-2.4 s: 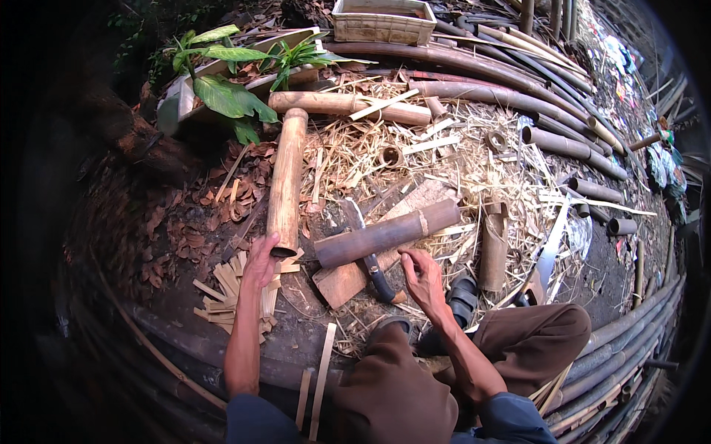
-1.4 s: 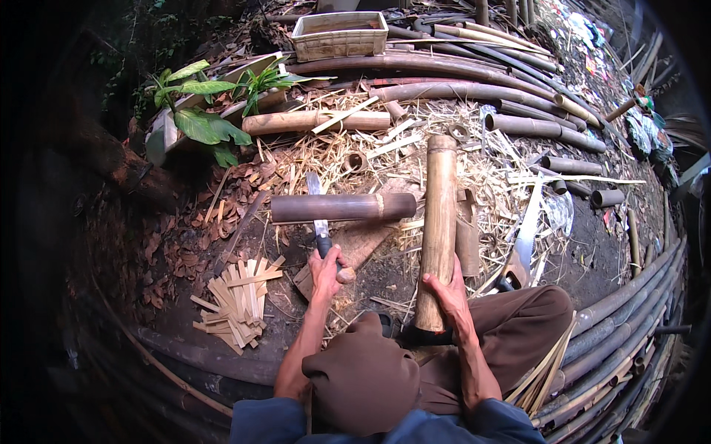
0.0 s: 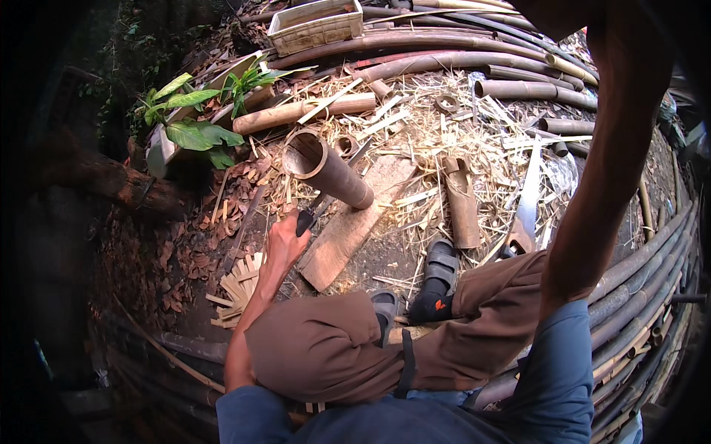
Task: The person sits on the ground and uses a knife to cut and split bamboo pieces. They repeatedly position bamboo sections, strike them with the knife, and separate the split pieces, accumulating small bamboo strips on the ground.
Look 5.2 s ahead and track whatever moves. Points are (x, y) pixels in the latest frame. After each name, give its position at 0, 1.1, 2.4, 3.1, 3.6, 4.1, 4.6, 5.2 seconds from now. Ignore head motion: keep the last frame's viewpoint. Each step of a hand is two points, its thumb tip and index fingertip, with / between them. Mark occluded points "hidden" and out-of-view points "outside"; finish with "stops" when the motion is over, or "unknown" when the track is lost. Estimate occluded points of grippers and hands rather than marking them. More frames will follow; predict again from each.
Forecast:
long knife with dark handle: (324, 195) (293, 225) (339, 230) (354, 194) (363, 230) (467, 216) (489, 208) (350, 135)
thick tan bamboo log: (550, 13) (368, 110) (421, 184) (421, 184) (421, 184) (421, 184) (422, 181) (235, 174)
dark brown bamboo section: (331, 175) (312, 200) (347, 176) (322, 151) (308, 150) (314, 163) (247, 239) (259, 286)
half bamboo shell with pale inside: hidden hidden hidden (305, 173) (288, 174) (243, 207) stops
left hand: (305, 226)/(299, 214) (290, 243)/(283, 227) (352, 194)/(340, 164) (320, 114)/(307, 121) (289, 130)/(285, 116) (273, 149)/(268, 144) (210, 233)/(198, 222) (284, 270)/(249, 251)

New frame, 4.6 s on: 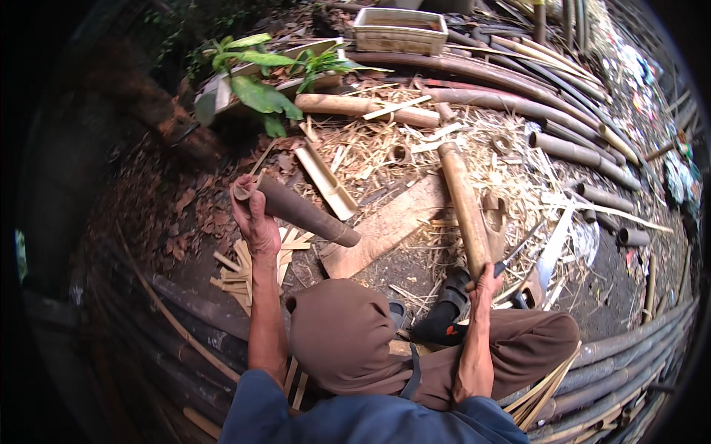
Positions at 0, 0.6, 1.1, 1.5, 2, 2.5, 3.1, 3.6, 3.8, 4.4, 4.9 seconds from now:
long knife with dark handle: (514, 252) (409, 147) (428, 266) (420, 264) (408, 256) (433, 245) (433, 181) (419, 187) (415, 185) (421, 184) (425, 181)
thick tan bamboo log: (464, 209) (301, 145) stops
dark brown bamboo section: (300, 212) (305, 256) (373, 185) (367, 176) (373, 175) (389, 176) (402, 183) (407, 190) stops
left hand: (259, 194)/(247, 180) (325, 254)/(292, 225) (351, 177)/(328, 138) (353, 148)/(339, 123) (364, 148)/(349, 124) (398, 161)/(366, 133) (411, 190)/(407, 177) (410, 201)/(411, 189) (408, 202)/(408, 190) (409, 209)/(406, 193) (410, 211)/(407, 194)
right hand: (490, 263)/(490, 265) (402, 180)/(401, 181) (428, 295)/(437, 290) (415, 301)/(428, 289) (408, 295)/(415, 291) (428, 284)/(430, 286) (448, 235)/(447, 218) (432, 241)/(439, 217) (430, 242)/(436, 219) (433, 241)/(439, 218) (437, 241)/(441, 223)

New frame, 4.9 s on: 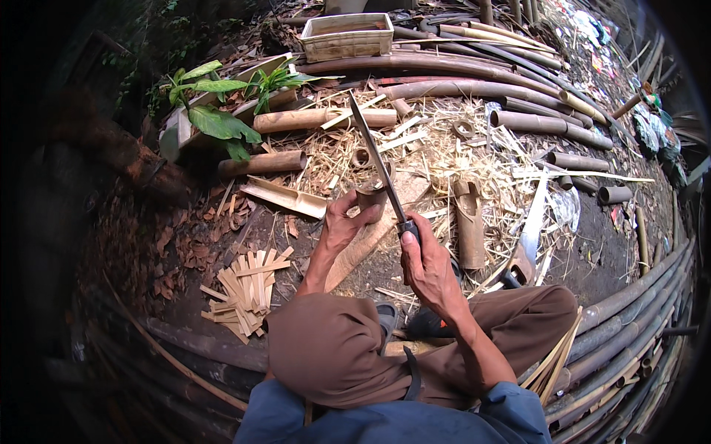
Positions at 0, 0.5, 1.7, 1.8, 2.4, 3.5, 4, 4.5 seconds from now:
long knife with dark handle: (384, 178) (394, 173) (381, 182) (381, 184) (363, 184) (385, 176) (367, 189) (377, 188)
left hand: (378, 211)/(372, 195) (381, 204)/(380, 191) (380, 213)/(371, 192) (379, 214)/(371, 193) (366, 211)/(357, 190) (374, 200)/(362, 189) (371, 191)/(361, 186) (365, 202)/(357, 192)
right hand: (407, 235)/(408, 217) (415, 222)/(412, 210) (410, 231)/(411, 214) (411, 231)/(413, 214) (390, 247)/(396, 219) (412, 241)/(413, 217) (397, 250)/(402, 222) (407, 245)/(408, 220)

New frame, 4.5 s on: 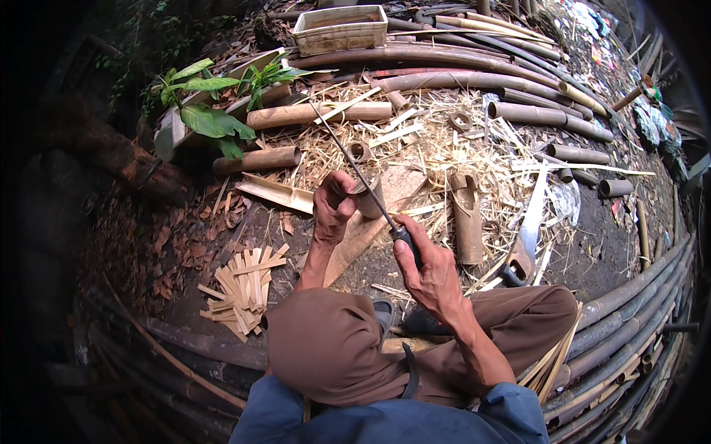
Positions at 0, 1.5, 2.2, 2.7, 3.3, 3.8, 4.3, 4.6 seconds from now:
long knife with dark handle: (367, 185) (379, 179) (374, 163) (378, 145) (404, 152) (404, 211) (389, 185) (386, 189)
dark brown bamboo section: (368, 196) (372, 193) (363, 191) (360, 174) (387, 176) (348, 182) (372, 195) (371, 198)
left hand: (355, 199)/(348, 190) (383, 199)/(371, 188) (379, 185)/(373, 174) (371, 196)/(361, 179) (395, 175)/(395, 165) (351, 176)/(349, 173) (378, 197)/(377, 190) (378, 201)/(378, 190)
right hand: (398, 245)/(400, 219) (407, 236)/(408, 215) (398, 220)/(403, 197) (407, 206)/(406, 189) (427, 200)/(435, 194) (410, 249)/(419, 244) (414, 231)/(411, 215) (411, 237)/(412, 221)

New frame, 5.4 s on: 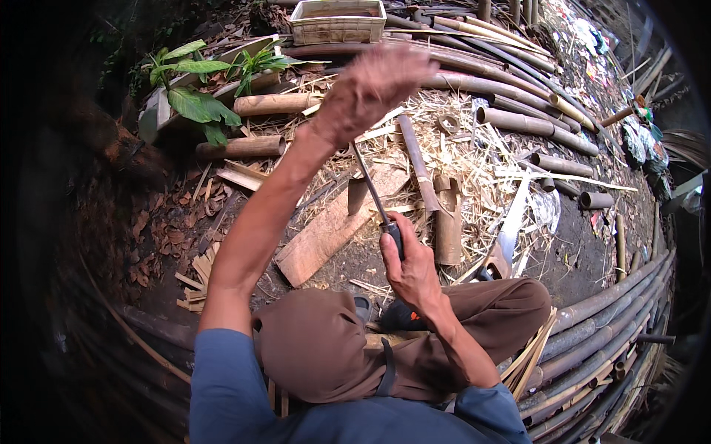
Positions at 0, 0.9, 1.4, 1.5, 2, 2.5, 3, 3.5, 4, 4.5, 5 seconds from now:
long knife with dark handle: (372, 191) (388, 184) (374, 224) (367, 222) (311, 207) (362, 230) (303, 207) (321, 223) (316, 204) (343, 220) (338, 222)
dark brown bamboo section: (357, 193) (380, 173) (346, 179) (326, 185) (323, 205) (326, 204) (317, 198) (315, 196) (319, 191) (319, 198) (330, 205)
left hand: (415, 84)/(423, 80) (409, 127)/(397, 124) (325, 130)/(338, 130) (293, 142)/(305, 141) (256, 175)/(275, 192) (256, 176)/(276, 191) (256, 180)/(269, 191) (249, 176)/(264, 185) (266, 164)/(278, 175) (273, 176)/(281, 187) (289, 184)/(295, 196)
right hand: (385, 237)/(390, 217) (392, 215)/(398, 202) (382, 256)/(390, 251) (371, 260)/(382, 252) (327, 246)/(331, 250) (369, 249)/(373, 259) (325, 246)/(329, 251) (335, 248)/(339, 254) (332, 246)/(336, 246) (348, 244)/(350, 248) (341, 243)/(345, 249)

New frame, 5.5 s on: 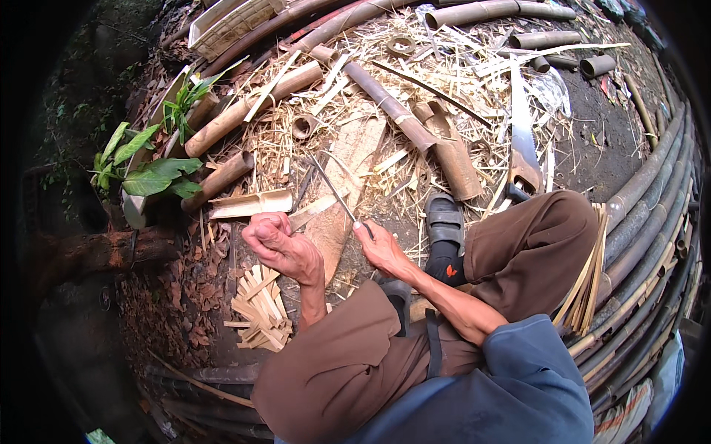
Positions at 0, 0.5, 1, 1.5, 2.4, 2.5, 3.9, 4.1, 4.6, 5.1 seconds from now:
long knife with dark handle: (339, 198) (325, 208) (338, 210) (362, 208) (368, 206) (363, 207) (356, 137) (319, 219) (324, 231) (326, 219)
dark brown bamboo section: (306, 214) (298, 211) (292, 214) (292, 215) (292, 207) (279, 203) (318, 256) (319, 238) (297, 217) (310, 223)
left hand: (257, 226)/(274, 232) (235, 235)/(257, 243) (225, 234)/(246, 238) (229, 224)/(247, 228) (244, 206)/(235, 206) (295, 194)/(288, 185) (332, 298)/(338, 289) (333, 280)/(341, 273) (324, 253)/(323, 255) (329, 262)/(327, 250)
right hand: (356, 228)/(365, 239) (356, 234)/(364, 237) (355, 232)/(363, 234) (376, 229)/(383, 232) (383, 232)/(390, 228) (380, 231)/(386, 228) (393, 161)/(399, 157) (365, 205)/(376, 200) (370, 225)/(377, 220) (375, 218)/(379, 210)

